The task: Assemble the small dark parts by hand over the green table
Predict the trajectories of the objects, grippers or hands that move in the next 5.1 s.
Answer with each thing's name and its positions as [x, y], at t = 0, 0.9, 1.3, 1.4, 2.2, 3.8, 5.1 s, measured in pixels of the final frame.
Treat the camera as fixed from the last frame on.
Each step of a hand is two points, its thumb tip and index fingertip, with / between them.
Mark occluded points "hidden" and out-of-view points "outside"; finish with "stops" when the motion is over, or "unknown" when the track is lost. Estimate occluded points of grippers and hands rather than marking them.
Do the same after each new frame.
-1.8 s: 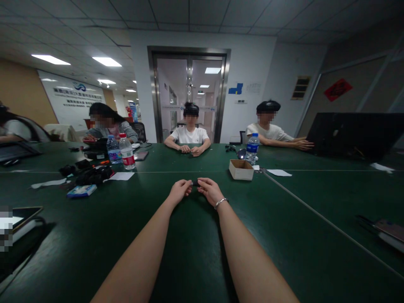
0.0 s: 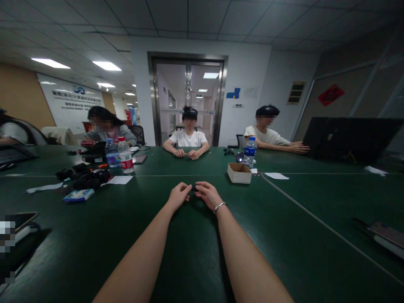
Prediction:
left hand: [191, 184]/[189, 191] [191, 184]/[190, 191] [190, 184]/[190, 190] [191, 184]/[190, 188] [191, 186]/[190, 182] [190, 180]/[190, 183] unknown

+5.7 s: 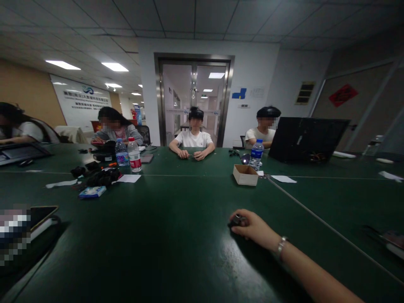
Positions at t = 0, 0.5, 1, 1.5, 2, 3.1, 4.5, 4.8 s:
small dark part with metal fitting: [239, 221] [204, 191] [203, 192] [199, 189] stops
right hand: [233, 228]/[231, 222] [200, 197]/[202, 194] [201, 195]/[199, 191] [200, 192]/[200, 187] [201, 191]/[201, 187] [202, 186]/[203, 187] [202, 190]/[202, 186] [201, 190]/[203, 186]

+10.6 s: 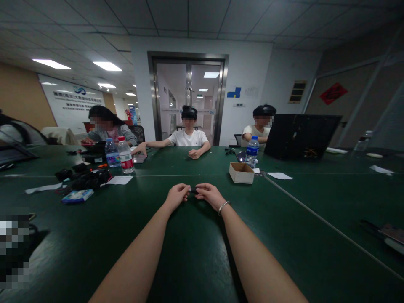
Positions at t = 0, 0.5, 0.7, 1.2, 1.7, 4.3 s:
right hand: [196, 190]/[197, 187] [195, 197]/[196, 188] [195, 197]/[196, 188] [195, 198]/[193, 189] [192, 197]/[193, 192] unknown

